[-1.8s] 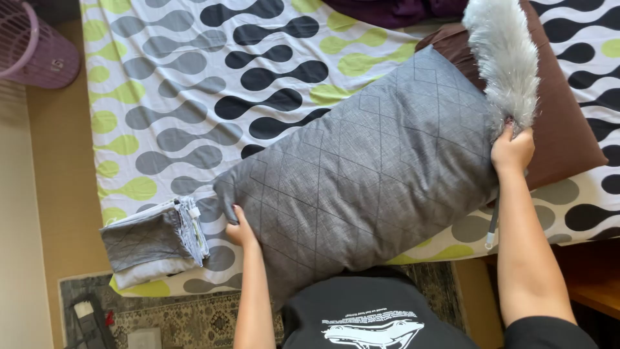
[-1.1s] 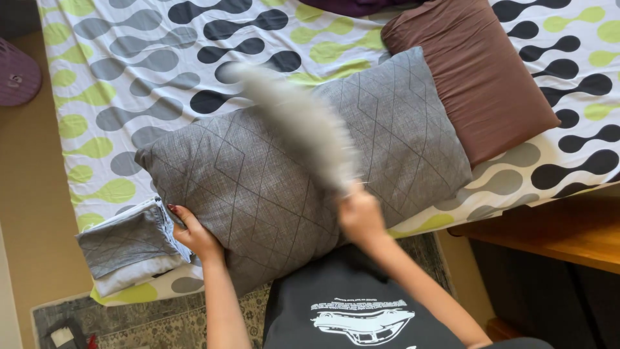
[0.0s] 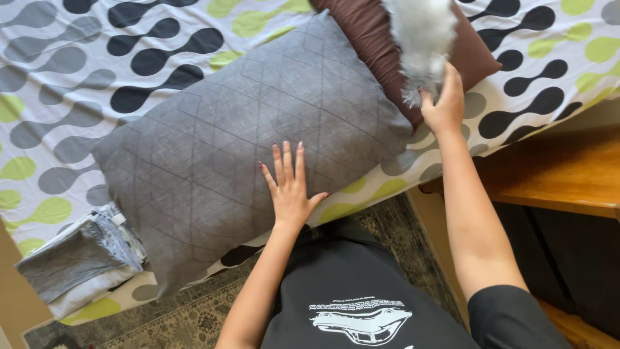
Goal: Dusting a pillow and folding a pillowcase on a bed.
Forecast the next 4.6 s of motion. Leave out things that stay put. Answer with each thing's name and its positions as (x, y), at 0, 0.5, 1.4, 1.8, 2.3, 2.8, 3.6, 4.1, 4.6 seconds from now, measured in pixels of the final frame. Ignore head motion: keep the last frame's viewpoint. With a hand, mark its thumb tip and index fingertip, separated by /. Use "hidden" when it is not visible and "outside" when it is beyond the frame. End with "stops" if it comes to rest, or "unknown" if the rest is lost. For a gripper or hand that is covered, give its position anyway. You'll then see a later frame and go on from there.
fluffy grey feather duster: (423, 53) (396, 49) stops
grey diamond-pattern pillowcase: (250, 145) (259, 146) (251, 198) (247, 190) (249, 196) (271, 170) (262, 195) (252, 177) (246, 151)
left hand: (331, 191)/(292, 146) (319, 162)/(321, 138) (308, 249)/(291, 224) (347, 242)/(355, 213) (337, 240)/(309, 221) (319, 235)/(275, 234) (203, 278)/(198, 252) (305, 260)/(266, 246) (260, 249)/(246, 243)
right hand: (424, 90)/(444, 61) (405, 119)/(415, 111) (358, 223)/(352, 220) (389, 133)/(380, 137) (378, 134)/(362, 137) (413, 137)/(408, 158) (347, 252)/(341, 248) (317, 249)/(312, 244) (294, 274)/(283, 252)

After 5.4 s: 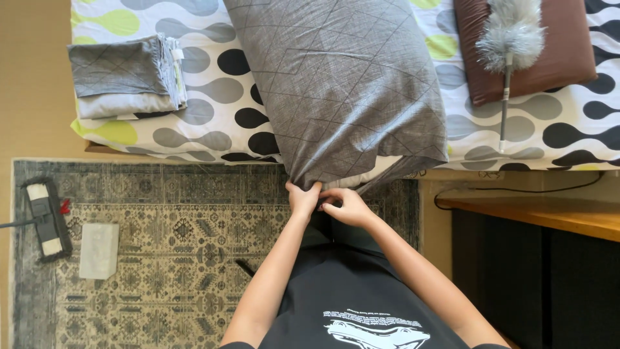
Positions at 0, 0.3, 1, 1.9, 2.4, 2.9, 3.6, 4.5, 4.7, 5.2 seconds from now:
grey diamond-pattern pillowcase: (344, 78) (351, 68) (362, 67) (387, 38) (363, 51) (349, 76) (355, 59) (341, 31) (323, 44) (324, 52)
white pillow: (363, 176) (365, 177) (395, 170) (393, 179) (359, 182) (328, 182) (334, 175) (306, 169) (286, 196) (281, 208)
left hand: (318, 181)/(291, 176) (311, 179)/(297, 172) (305, 184)/(293, 157) (350, 175)/(338, 142) (321, 161)/(310, 145) (349, 215)/(344, 197) (358, 169)/(358, 193) (253, 174)/(267, 204) (247, 193)/(264, 201) (332, 214)/(337, 215)
right hand: (326, 205)/(320, 196) (335, 177)/(329, 193) (333, 175)/(326, 172) (376, 189)/(368, 208) (344, 211)/(342, 235) (362, 191)/(354, 198) (381, 168)/(374, 175) (390, 143)/(383, 140) (377, 179)/(369, 178) (375, 205)/(378, 195)

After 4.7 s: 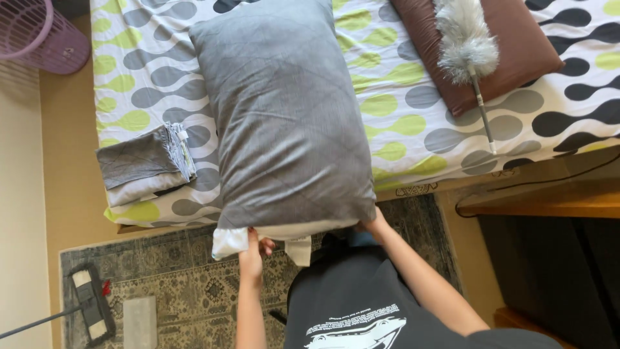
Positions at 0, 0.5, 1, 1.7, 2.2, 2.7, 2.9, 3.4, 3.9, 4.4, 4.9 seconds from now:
grey diamond-pattern pillowcase: (286, 114) (290, 120) (285, 120) (295, 135) (299, 131) (290, 122) (288, 117) (290, 122) (283, 141) (287, 132) (290, 108)
white pillow: (286, 231) (286, 242) (279, 231) (299, 227) (292, 237) (294, 249) (343, 222) (322, 236) (298, 240) (319, 237) (300, 218)
left hand: (252, 231)/(267, 237) (326, 237)/(334, 240) (315, 228)/(322, 240) (313, 232)/(312, 248) (360, 220)/(358, 204) (374, 198)/(369, 196) (362, 163)/(355, 163) (331, 167)/(325, 166) (234, 243)/(243, 247) (296, 231)/(288, 236) (283, 237)/(283, 240)
right hand: (358, 201)/(354, 203) (366, 225)/(367, 216) (369, 200)/(369, 196) (373, 155)/(375, 145) (386, 216)/(384, 214) (383, 225)/(381, 226) (383, 234)/(378, 235) (385, 254)/(388, 254) (331, 225)/(331, 224) (248, 212)/(242, 196) (236, 139)/(239, 131)

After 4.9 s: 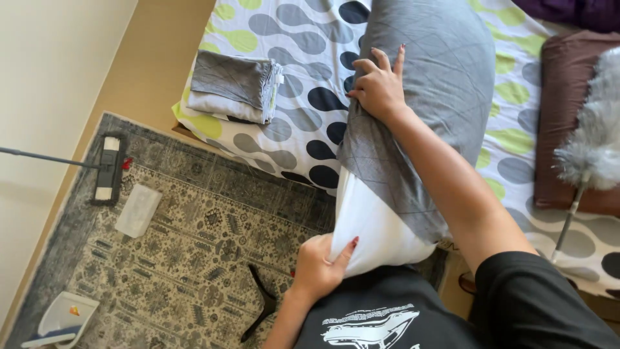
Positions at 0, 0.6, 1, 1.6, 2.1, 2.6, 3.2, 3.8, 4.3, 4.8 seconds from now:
grey diamond-pattern pillowcase: (424, 107) (397, 121) (391, 138) (397, 119) (391, 124) (392, 114) (405, 106) (448, 104) (474, 123) (467, 117)
white pillow: (373, 228) (325, 222) (308, 222) (308, 201) (306, 225) (304, 221) (288, 199) (271, 173) (232, 146) (322, 105)
left hand: (354, 242)/(349, 242) (272, 183)/(264, 196) (353, 252)/(355, 246) (331, 244)/(323, 237) (273, 258)/(274, 265) (261, 151)/(255, 146) (292, 148)/(284, 158) (332, 174)/(313, 158) (232, 125)/(228, 147) (337, 155)/(334, 130)
right hand: (347, 103)/(354, 97) (439, 189)/(459, 181) (416, 194)/(426, 210) (453, 136)/(462, 155) (442, 156)/(444, 172) (339, 127)/(339, 122) (328, 101)/(330, 100) (453, 53)/(449, 61) outside (427, 175)/(444, 155)

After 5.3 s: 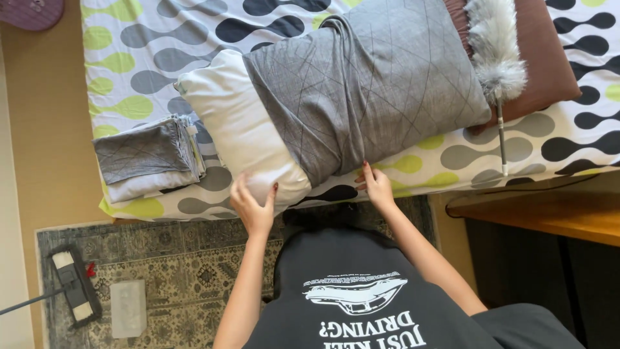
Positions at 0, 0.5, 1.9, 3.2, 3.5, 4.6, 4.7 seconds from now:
grey diamond-pattern pillowcase: (368, 87) (383, 96) (378, 113) (365, 104) (369, 85) (403, 81) (414, 75)
white pillow: (242, 131) (256, 133) (251, 168) (257, 120) (237, 135) (279, 136) (285, 130)
left hand: (277, 188)/(246, 174) (274, 188)/(274, 188) (218, 174)/(212, 170) (248, 111)/(236, 105) (265, 194)/(263, 207) (297, 167)/(310, 181) (305, 158)/(317, 172)
right hand: (366, 163)/(360, 174) (380, 155)/(371, 168) (425, 80)/(430, 79) (423, 41)/(422, 39) (437, 114)/(442, 121) (484, 54)/(481, 69) (504, 36)/(502, 54)

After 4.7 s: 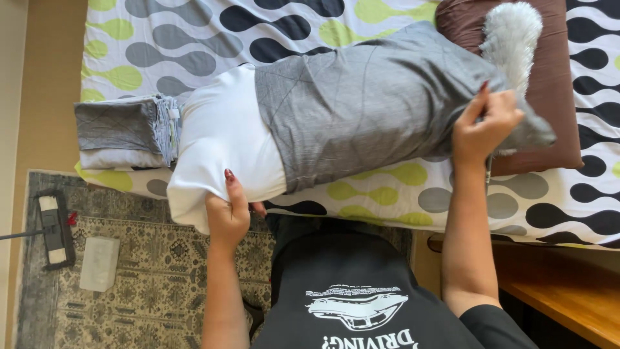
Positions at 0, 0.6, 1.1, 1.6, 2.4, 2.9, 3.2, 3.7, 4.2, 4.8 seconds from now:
grey diamond-pattern pillowcase: (387, 109) (401, 129) (402, 124) (411, 128) (344, 58) (346, 59) (340, 58) (343, 71) (326, 123) (331, 124)
white pillow: (225, 143) (212, 180) (216, 163) (214, 183) (213, 98) (224, 116) (221, 118) (225, 120) (199, 166) (209, 169)
left hand: (234, 180)/(251, 194) (184, 154)/(209, 167) (187, 124)/(213, 145) (178, 150)/(211, 176) (240, 130)/(218, 123) (253, 142)/(238, 158) (246, 140)/(241, 149) (241, 152)/(241, 169) (179, 188)/(177, 202) (211, 192)/(203, 207)
right hand: (486, 92)/(481, 110) (413, 64)/(419, 73) (431, 87)/(446, 101) (549, 60)/(559, 78) (390, 107)/(392, 120) (349, 104)/(360, 122) (352, 105)/(360, 122) (349, 101)/(356, 113) (422, 111)/(426, 126) (359, 131)/(381, 132)

